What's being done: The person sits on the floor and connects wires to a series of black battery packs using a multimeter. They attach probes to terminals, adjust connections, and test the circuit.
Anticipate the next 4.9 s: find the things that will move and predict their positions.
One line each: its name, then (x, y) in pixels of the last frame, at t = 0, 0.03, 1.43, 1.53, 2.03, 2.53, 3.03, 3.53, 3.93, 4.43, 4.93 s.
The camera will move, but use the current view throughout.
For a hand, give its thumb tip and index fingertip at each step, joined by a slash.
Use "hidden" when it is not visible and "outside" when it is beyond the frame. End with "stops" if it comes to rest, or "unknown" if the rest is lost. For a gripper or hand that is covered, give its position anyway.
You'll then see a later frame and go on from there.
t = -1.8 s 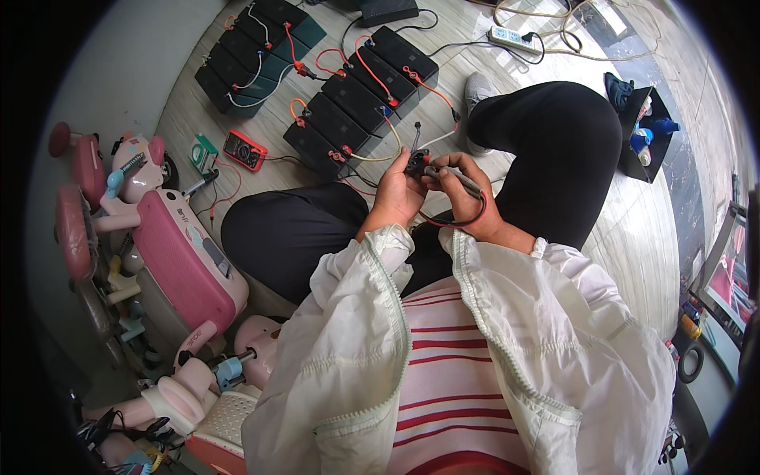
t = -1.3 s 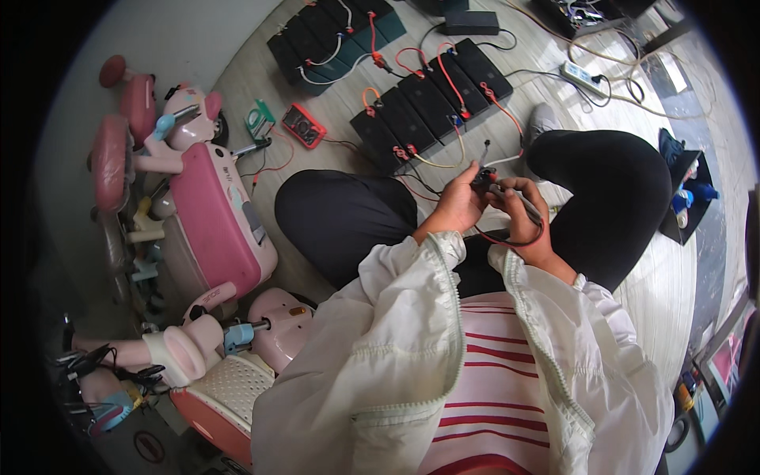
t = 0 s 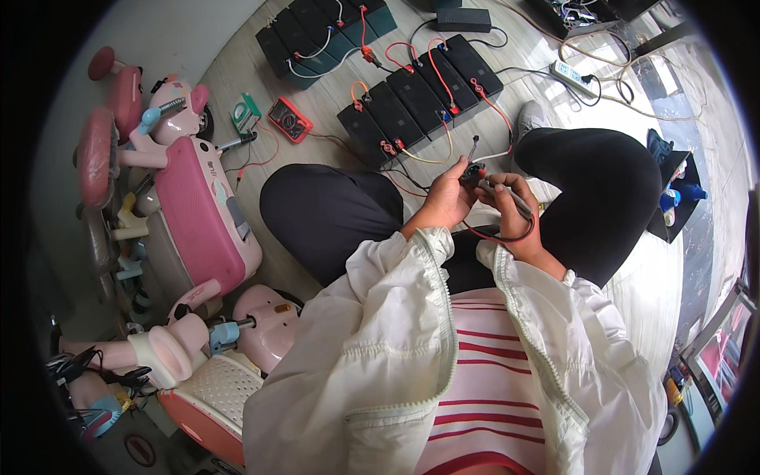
pair of multimeter probes: (505, 194) (506, 194) (503, 193) (504, 194) (504, 194) (496, 186) (492, 190) (489, 192) (491, 192) (505, 192) (502, 192)

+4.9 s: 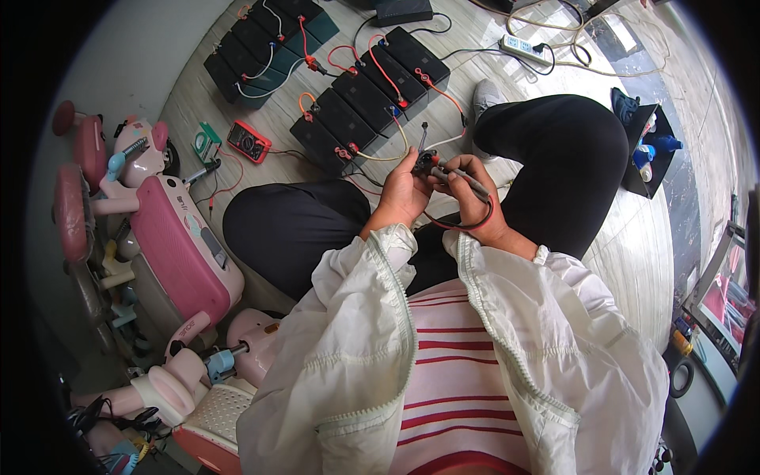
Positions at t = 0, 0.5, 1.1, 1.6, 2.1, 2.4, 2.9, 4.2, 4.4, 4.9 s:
pair of multimeter probes: (458, 178) (462, 179) (463, 178) (459, 184) (444, 177) (448, 172) (452, 173) (443, 64) (443, 64) (426, 56)
left hand: (409, 146)/(431, 154) (412, 147)/(432, 154) (415, 147)/(429, 154) (417, 161)/(430, 163) (426, 173)/(434, 176) (432, 171)/(441, 178) (430, 170)/(440, 174) (409, 171)/(400, 145) (410, 175)/(407, 148) (412, 176)/(414, 149)
right hand: (453, 175)/(447, 167) (455, 172)/(448, 168) (455, 171)/(449, 168) (450, 181)/(447, 173) (443, 180)/(437, 166) (444, 178)/(440, 163) (447, 176)/(442, 161) (435, 65)/(431, 59) (437, 65)/(433, 59) (417, 58)/(417, 53)

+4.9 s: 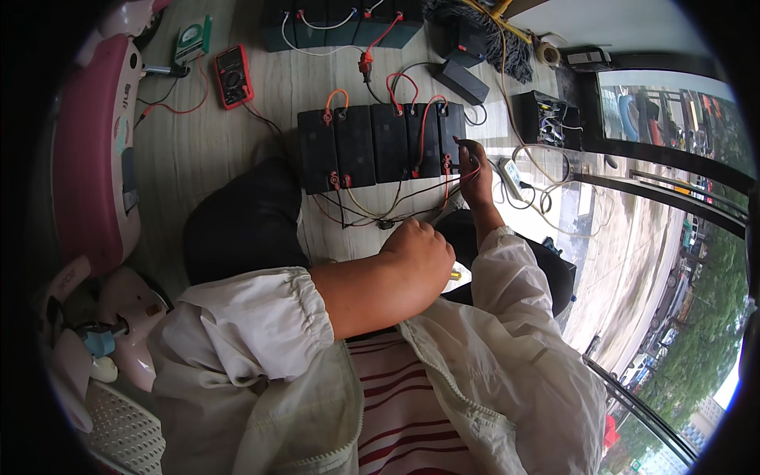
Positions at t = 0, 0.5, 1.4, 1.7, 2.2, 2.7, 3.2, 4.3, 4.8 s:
pair of multimeter probes: (468, 154) (462, 128) (460, 127) (460, 129) (457, 129) (413, 131) (406, 135) stops
right hand: (461, 151)/(463, 144) (460, 129)/(457, 119) (462, 123)/(456, 115) (461, 124)/(456, 115) (457, 123)/(453, 115) (414, 127)/(404, 123) (404, 131)/(397, 127) (400, 127)/(393, 122) (398, 127)/(393, 123)

